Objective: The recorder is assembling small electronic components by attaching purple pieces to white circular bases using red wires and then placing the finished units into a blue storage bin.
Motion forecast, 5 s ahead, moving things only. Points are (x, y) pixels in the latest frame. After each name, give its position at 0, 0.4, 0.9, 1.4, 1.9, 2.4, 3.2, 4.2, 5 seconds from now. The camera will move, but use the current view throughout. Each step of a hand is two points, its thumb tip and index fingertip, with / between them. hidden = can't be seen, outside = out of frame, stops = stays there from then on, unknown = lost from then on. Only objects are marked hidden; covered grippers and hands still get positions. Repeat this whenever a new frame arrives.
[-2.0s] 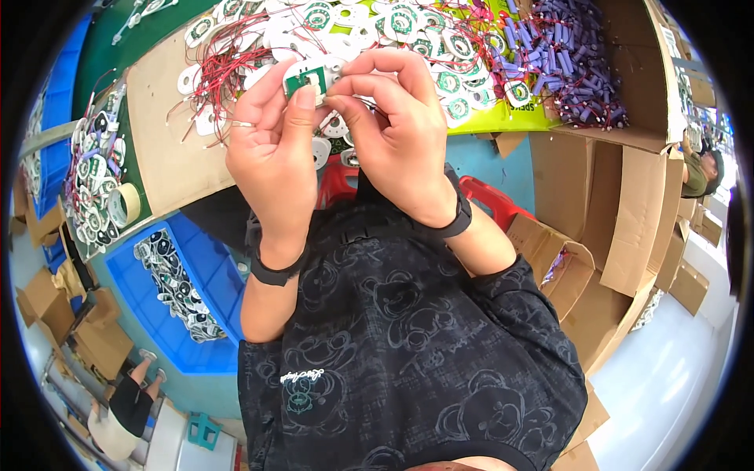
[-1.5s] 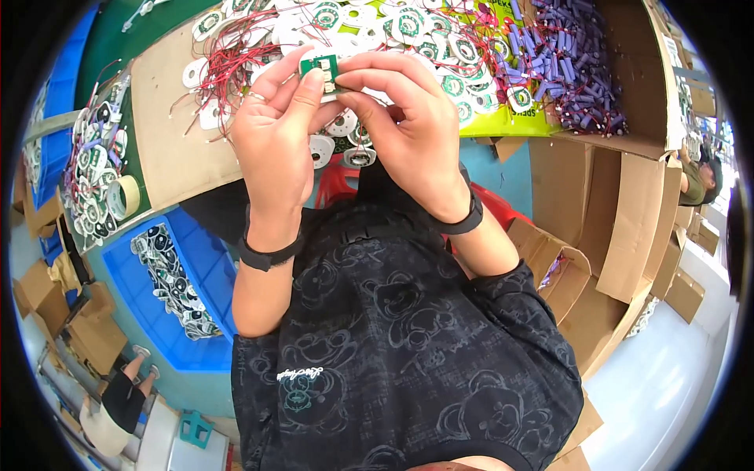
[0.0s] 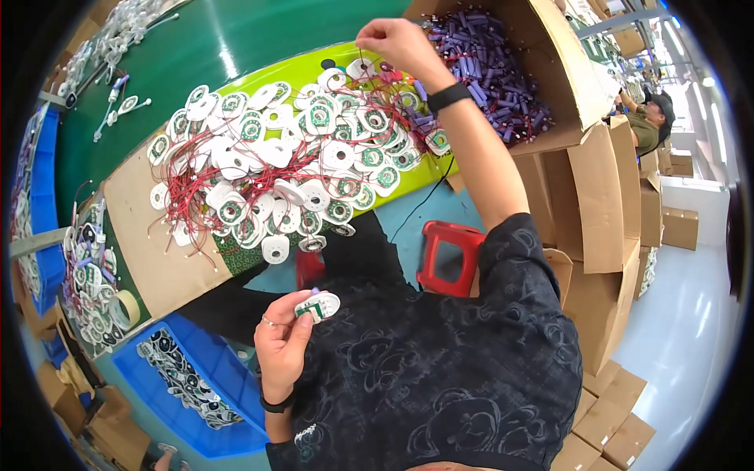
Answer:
white oval base with green circuit board: (317, 307) (339, 318) (277, 269) (287, 193) (281, 195) (280, 200) (281, 202) (276, 139) outside
purple battery with wire: (315, 291) (349, 292) (309, 290) (333, 244) (334, 242) (324, 239) (311, 235) (276, 199) hidden
white LED disc with red wire: (360, 69) (402, 72) (389, 94) hidden hidden hidden hidden (292, 207) (287, 12)
left hand: (307, 317)/(303, 292) (321, 321)/(328, 304) (258, 279)/(275, 271) (306, 212)/(305, 194) (285, 205)/(288, 188) (282, 204)/(289, 195) (271, 203)/(265, 182) (258, 155)/(248, 122) outside
right hand: (358, 43)/(363, 38) outside (357, 8)/outside (332, 210)/(326, 180) (314, 199)/(309, 187) (309, 203)/(310, 191) (298, 196)/(296, 186) (313, 151)/(301, 133) (402, 160)/(402, 148)

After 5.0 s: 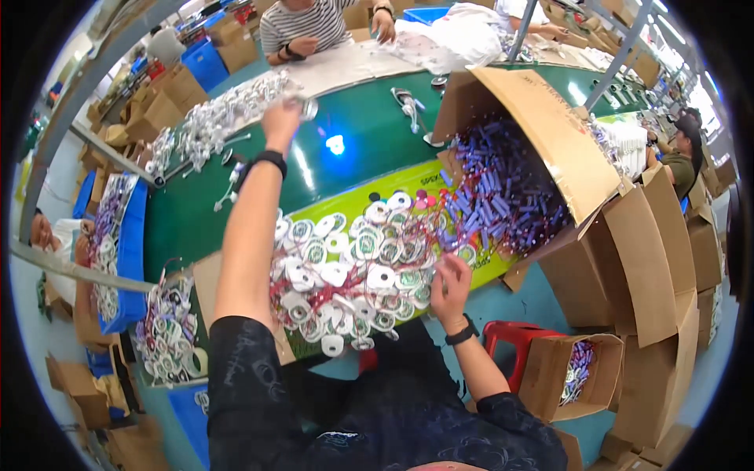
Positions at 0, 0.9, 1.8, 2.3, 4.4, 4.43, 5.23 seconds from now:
white oval base with green circuit board: (305, 110) (346, 162) stops
large blue bin of bases: (194, 418) (194, 418) (233, 451) (239, 454) (233, 444) stops
bunch of white and black bases: hidden hidden hidden hidden (246, 441) (246, 441) (246, 424)
left hand: (294, 108)/(291, 102) (202, 364)/(199, 362) (274, 470)/outside (277, 470)/(286, 470) (262, 432)/(274, 440) (262, 436)/(273, 442) (250, 419)/(253, 406)
right hand: (436, 273)/(434, 264) (455, 262)/(446, 252) (301, 420)/(290, 427) (318, 430)/(315, 434) (255, 433)/(251, 418) (255, 436)/(250, 421) (253, 423)/(250, 409)

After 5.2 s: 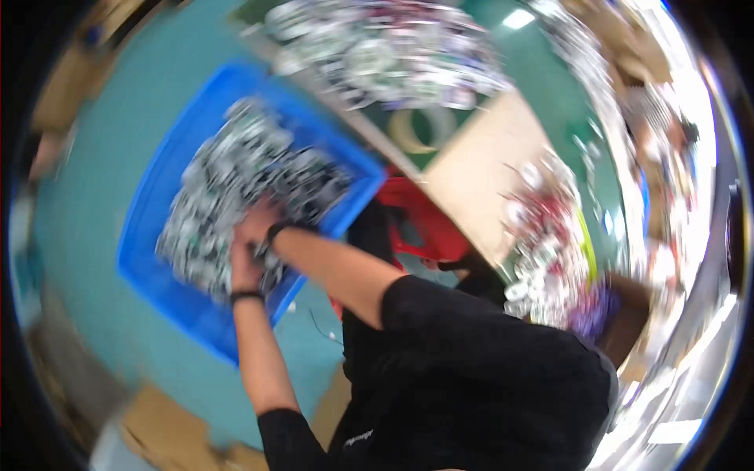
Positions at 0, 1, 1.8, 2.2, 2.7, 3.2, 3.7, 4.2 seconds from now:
bunch of white and black bases: (242, 230) (186, 268) (150, 235) (480, 98) (468, 141) (441, 155) (474, 180) (474, 180)
left hand: (239, 224)/(257, 213) (180, 264)/(197, 247) (132, 220)/(150, 197) (440, 46)/(425, 52) (458, 116)/(436, 105) (438, 119)/(426, 106) (428, 128)/(420, 104) (445, 221)/(440, 166)
right hand: (240, 232)/(248, 212) (181, 271)/(183, 259) (135, 231)/(144, 198) (468, 50)/(444, 39) (472, 119)/(459, 117) (443, 133)/(447, 123) (483, 154)/(478, 138) (455, 137)/(453, 119)

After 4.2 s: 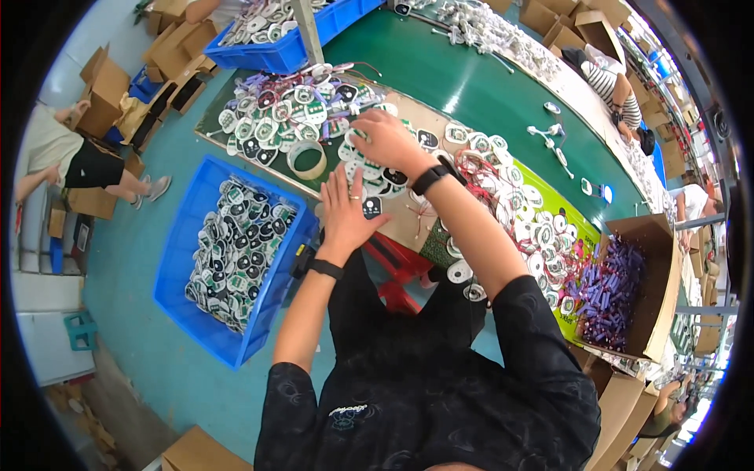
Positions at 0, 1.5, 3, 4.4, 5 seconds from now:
white oval base with green circuit board: hidden hidden hidden (384, 195) (480, 290)
left hand: (388, 214)/(355, 166) (392, 208)/(369, 161) (379, 192)/(357, 151) (370, 191)/(376, 189) (471, 295)/(473, 279)
right hand: (353, 139)/(355, 126) (322, 144)/(349, 89) (494, 307)/(487, 272) (468, 297)/(466, 278) (489, 300)/(506, 273)

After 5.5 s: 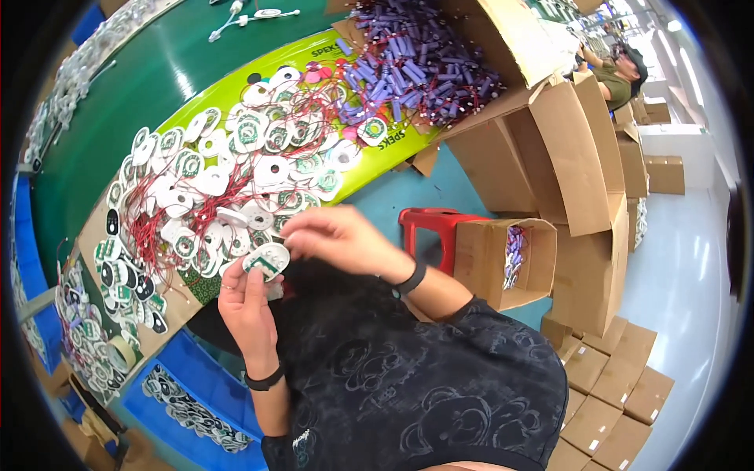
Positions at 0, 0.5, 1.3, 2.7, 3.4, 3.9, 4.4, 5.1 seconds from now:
white oval base with green circuit board: (266, 261) (287, 269) (330, 233) (336, 60) (336, 56) (317, 35) (329, 62) (272, 255)
purple battery with wire: hidden hidden (398, 128) hidden hidden hidden hidden (353, 96)
left hand: (256, 274)/(244, 251) (275, 274)/(269, 250) (322, 210)/(329, 219) (385, 26)/(370, 28) (369, 34)/(356, 34) (357, 9)/(341, 9) (353, 40)/(345, 39) (291, 195)/(281, 174)
right hand: (294, 242)/(283, 236) (389, 112)/(400, 98) (378, 123)/(372, 125) (388, 81)/(376, 82) (392, 79)/(381, 78) (401, 74)/(390, 76) (355, 116)/(361, 111) (367, 93)/(364, 80)

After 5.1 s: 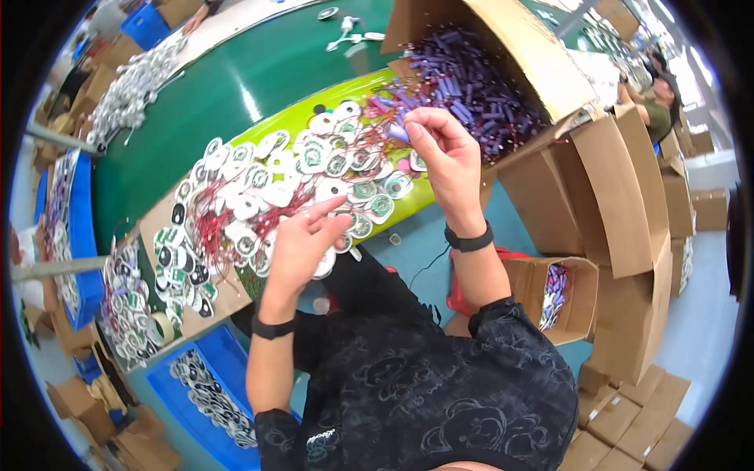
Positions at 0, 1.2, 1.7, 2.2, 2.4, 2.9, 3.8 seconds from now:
white oval base with green circuit board: (323, 261) (288, 314) (288, 323) (286, 268) (309, 248) (304, 247) (291, 246)
purple battery with wire: (399, 133) (301, 280) hidden hidden hidden hidden hidden
left hand: (345, 212)/(338, 195) (285, 273)/(279, 262) (296, 286)/(292, 276) (241, 253)/(276, 253) (287, 255)/(295, 238) (294, 257)/(286, 236) (292, 260)/(289, 249)
right hand: (411, 131)/(409, 120) (296, 269)/(293, 259) (308, 284)/(303, 279) (310, 295)/(305, 288) (323, 266)/(320, 259) (320, 262)/(316, 253) (319, 253)/(315, 244)

